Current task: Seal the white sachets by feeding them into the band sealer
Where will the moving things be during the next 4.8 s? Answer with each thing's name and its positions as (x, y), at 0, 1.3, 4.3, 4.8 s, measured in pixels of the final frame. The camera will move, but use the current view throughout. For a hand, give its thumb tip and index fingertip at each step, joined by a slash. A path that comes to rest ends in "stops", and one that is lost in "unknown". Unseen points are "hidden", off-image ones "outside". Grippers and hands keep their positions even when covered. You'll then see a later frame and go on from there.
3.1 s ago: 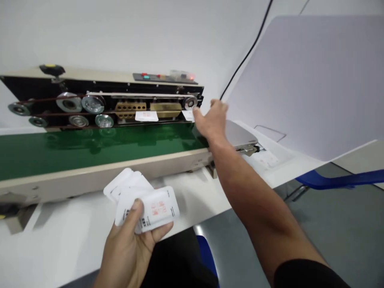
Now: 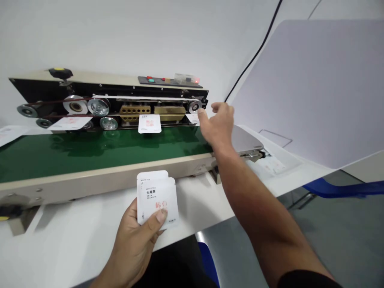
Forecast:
stack of white sachets: (157, 200) (163, 195) hidden hidden
white sachet: (194, 118) (159, 121) hidden hidden
stack of white sachets: hidden hidden (261, 156) (274, 164)
left hand: (164, 207)/(158, 194) (156, 201)/(146, 218) unknown
right hand: (200, 113)/(205, 113) (199, 118)/(199, 118) (259, 167)/(261, 166) (273, 158)/(275, 156)

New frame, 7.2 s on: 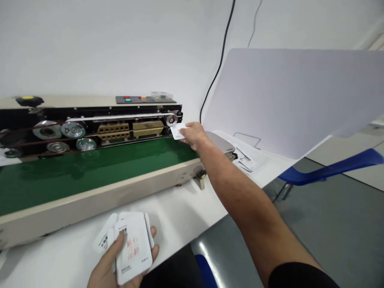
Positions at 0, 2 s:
stack of white sachets: (128, 242) (122, 235)
white sachet: (178, 131) (115, 137)
left hand: (131, 231)/(128, 222) (127, 231)/(113, 210)
right hand: (179, 130)/(181, 125) (174, 123)/(179, 122)

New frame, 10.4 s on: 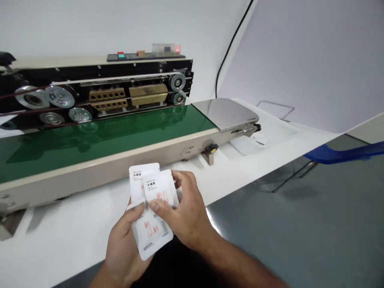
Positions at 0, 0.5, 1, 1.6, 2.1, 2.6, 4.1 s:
stack of white sachets: (148, 214) hidden hidden (145, 188) (152, 197) (159, 205) (159, 214)
white sachet: (161, 192) (224, 106) (180, 99) (140, 94) stops
white sachet: hidden hidden hidden (166, 198) (205, 103) (180, 97) (126, 106)
right hand: (152, 203)/(169, 175) (221, 109)/(221, 104) (181, 97)/(183, 94) (165, 194)/(172, 185) (211, 102)/(214, 97) (186, 95)/(190, 92) (190, 94)/(190, 94)

